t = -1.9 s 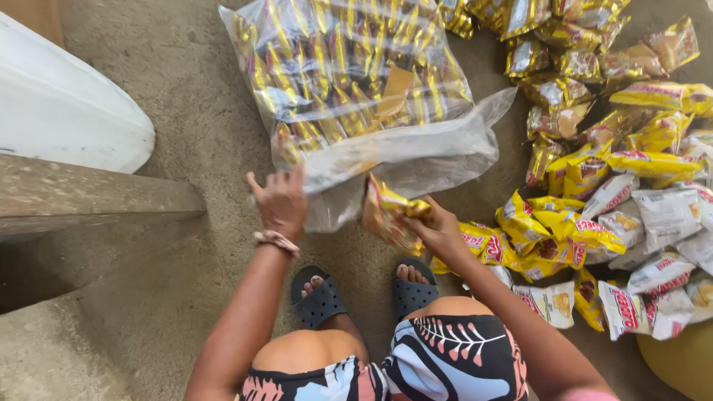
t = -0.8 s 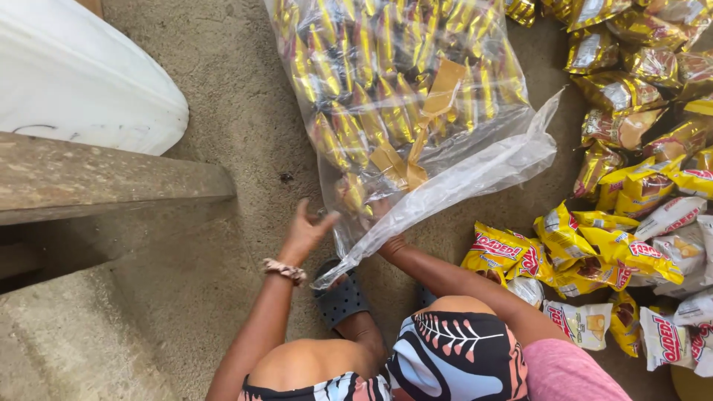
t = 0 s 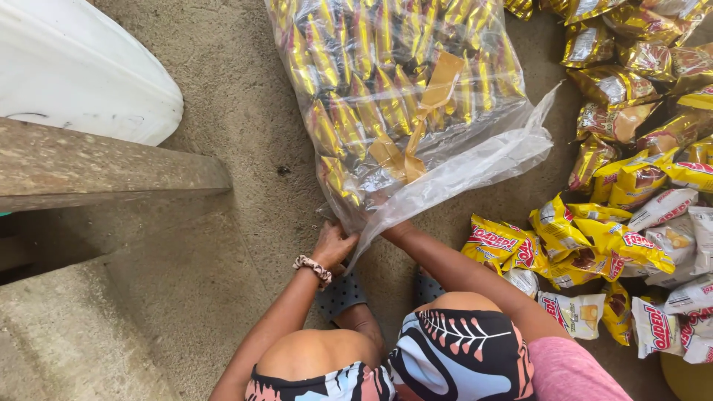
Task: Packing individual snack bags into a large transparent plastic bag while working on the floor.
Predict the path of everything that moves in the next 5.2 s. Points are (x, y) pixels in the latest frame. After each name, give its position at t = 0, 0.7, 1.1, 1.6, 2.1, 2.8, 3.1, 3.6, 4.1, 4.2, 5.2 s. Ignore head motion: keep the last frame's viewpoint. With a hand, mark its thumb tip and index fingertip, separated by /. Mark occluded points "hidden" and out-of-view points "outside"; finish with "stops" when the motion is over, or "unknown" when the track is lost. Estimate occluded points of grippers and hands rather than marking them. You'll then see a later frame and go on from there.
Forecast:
large transparent plastic bag: (403, 100) (436, 101) (436, 101) (421, 62) (403, 64) (396, 72) stops
gold Crispy Patata snack bag: (343, 184) (357, 179) (350, 167) stops
gold Crispy Patata snack bag: (613, 85) (613, 85) (613, 85) (616, 86) (611, 103) (557, 186) (515, 203) (519, 202) (500, 192) (499, 195) (521, 176)
left hand: (359, 236)/(353, 225) (338, 208)/(330, 207) (440, 177)/(426, 167) (451, 148)/(445, 133) (433, 154)/(430, 130) (476, 140)/(464, 113) (467, 181)/(481, 183) (447, 152)/(463, 188) (478, 162)/(467, 163) (467, 162)/(459, 165) (503, 139)/(482, 126)
right hand: (359, 214)/(358, 190) (370, 217)/(372, 198) (505, 186)/(506, 180) (592, 99)/(599, 94) (628, 126)/(618, 124) (585, 225)/(582, 221) (566, 238)/(571, 214) (518, 208)/(524, 182) (536, 171)/(528, 182) (537, 178)/(526, 180) (523, 177)/(523, 143)

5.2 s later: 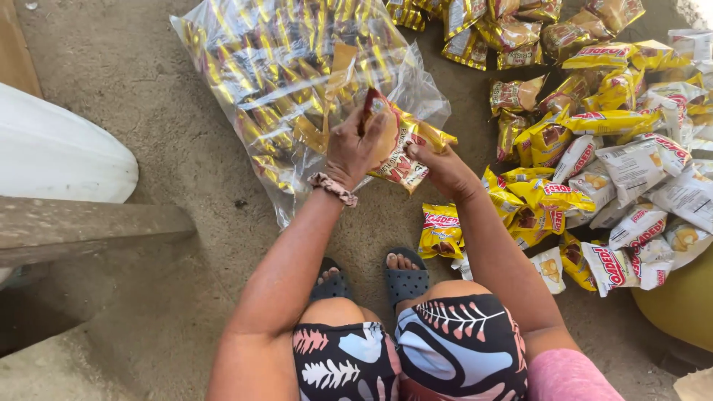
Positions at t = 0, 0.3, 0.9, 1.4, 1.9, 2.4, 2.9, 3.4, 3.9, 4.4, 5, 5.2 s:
large transparent plastic bag: (310, 89) (316, 95) (311, 95) (303, 87) (311, 93) (296, 83) (297, 77) (300, 70) stops
gold Crispy Patata snack bag: (403, 141) (408, 183) (316, 187) (302, 183) hidden hidden hidden hidden hidden hidden hidden hidden
gold Crispy Patata snack bag: (510, 33) (510, 33) (510, 33) (510, 33) (510, 33) (510, 33) (509, 29) (462, 99) (354, 103) (352, 115) (353, 154) (373, 120)
left hand: (383, 117)/(374, 113) (351, 205)/(325, 161) (302, 166)/(289, 153) (299, 160)/(300, 150) (302, 178)/(301, 163) (283, 173)/(280, 155) (286, 188)/(285, 161) (373, 105)/(344, 54) (344, 69)/(336, 63) (312, 73)/(311, 75) (365, 110)/(359, 102) (354, 109)/(321, 78)
right hand: (415, 145)/(412, 118) (411, 193)/(414, 179) (322, 201)/(325, 168) (305, 196)/(312, 166) (302, 197)/(298, 177) (465, 112)/(458, 113) (495, 49)/(501, 45) (512, 99)/(517, 92) (391, 104)/(384, 99) (394, 113)/(391, 119) (379, 122)/(375, 115) (414, 109)/(410, 108)

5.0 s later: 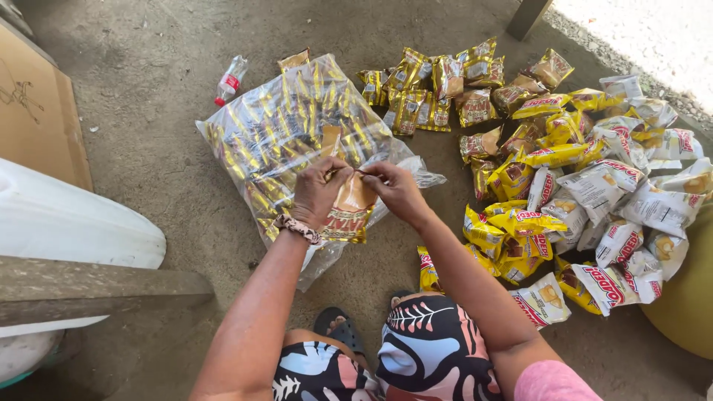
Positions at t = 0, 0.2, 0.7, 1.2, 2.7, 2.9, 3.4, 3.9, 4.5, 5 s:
gold Crispy Patata snack bag: (348, 206) (362, 179) (348, 173) (364, 193) (338, 219) (324, 231) hidden hidden hidden hidden
left hand: (352, 169)/(348, 164) (343, 169)/(318, 152) (336, 166)/(333, 166) (358, 184)/(353, 179) (301, 220)/(300, 209) (298, 216)/(295, 201) (325, 231)/(318, 218) (329, 237)/(335, 227) (330, 272)/(329, 242) (323, 211)/(315, 207)
right hand: (365, 179)/(363, 174) (395, 167)/(391, 167) (376, 180)/(383, 186) (403, 173)/(396, 176) (340, 235)/(344, 218) (331, 252)/(333, 228) (310, 248)/(310, 236) (311, 250)/(309, 242) (345, 261)/(344, 255) (431, 150)/(431, 146)

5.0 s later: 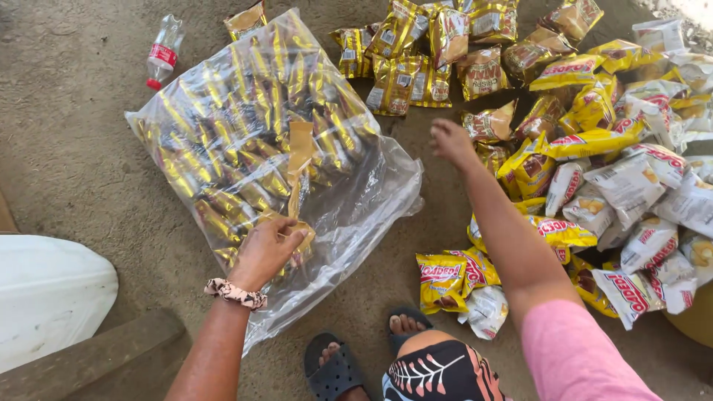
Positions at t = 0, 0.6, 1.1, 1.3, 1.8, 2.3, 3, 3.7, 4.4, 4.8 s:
gold Crispy Patata snack bag: (392, 86) (393, 86) (416, 88) (384, 146) (343, 208) (348, 195) (364, 179) (340, 204) (346, 213) (345, 191)
left hand: (302, 233)/(292, 223) (292, 221)/(282, 214) (305, 209)/(295, 197) (331, 176)/(317, 156) (301, 167)/(313, 165) (294, 171)/(295, 172) (306, 219)/(291, 155) (324, 188)/(320, 182) (309, 180)/(302, 182) (294, 173)/(288, 177)
right hand: (433, 130)/(432, 122) (417, 75)/(422, 43) (462, 89)/(464, 85) (435, 139)/(435, 136) (381, 165)/(373, 161) (394, 160)/(395, 164) (393, 166)/(392, 170) (391, 174)/(371, 181) (391, 173)/(381, 181) (395, 148)/(389, 159)

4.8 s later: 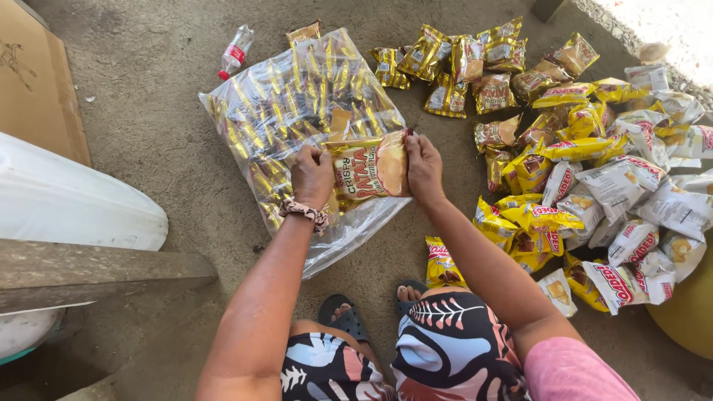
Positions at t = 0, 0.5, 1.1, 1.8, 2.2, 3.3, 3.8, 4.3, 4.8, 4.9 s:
large transparent plastic bag: (310, 134) (310, 134) (310, 134) (317, 152) (315, 150) (311, 146) (319, 150) (317, 146) stops
gold Crispy Patata snack bag: (369, 167) (384, 184) (372, 172) (431, 247) (373, 226) hidden hidden hidden hidden hidden
left hand: (328, 155)/(322, 159) (387, 176)/(383, 155) (375, 165)/(369, 147) (368, 255)/(358, 210) (343, 226)/(343, 215) (345, 226)/(347, 212) (346, 252)/(341, 225) (337, 216)/(334, 218) (333, 204)/(331, 203) (336, 197)/(334, 193)
right hand: (411, 140)/(405, 150) (364, 140)/(368, 136) (395, 137)/(395, 139) (444, 252)/(450, 230) (376, 243)/(381, 218) (320, 229)/(320, 222) (390, 255)/(384, 249) (468, 141)/(470, 134) (455, 148)/(459, 141) (457, 152)/(457, 149)

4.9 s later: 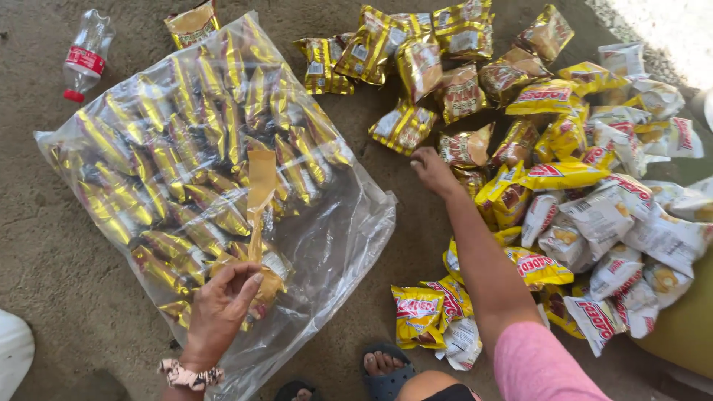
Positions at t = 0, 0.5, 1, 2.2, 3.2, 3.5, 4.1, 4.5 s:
large transparent plastic bag: (221, 192) (215, 214) (215, 214) (215, 214) (230, 199) (230, 197) (228, 206) (227, 207)
gold Crispy Patata snack bag: (403, 127) (514, 284) (416, 309) (332, 351) (421, 331) (346, 351) (281, 290) (264, 264)
left hand: (257, 277)/(256, 267) (425, 259)/(393, 199) (376, 251)/(364, 219) (278, 257)/(282, 263) (325, 328)/(306, 291) (306, 319)/(301, 310) (295, 337)/(297, 326) (295, 344)/(300, 334)
right hand: (412, 164)/(412, 158) (565, 257)/(524, 243) (468, 253)/(449, 226) (393, 248)/(357, 236) (432, 319)/(433, 291) (369, 342)/(355, 310) (299, 295)/(302, 267) (285, 269)/(284, 234)

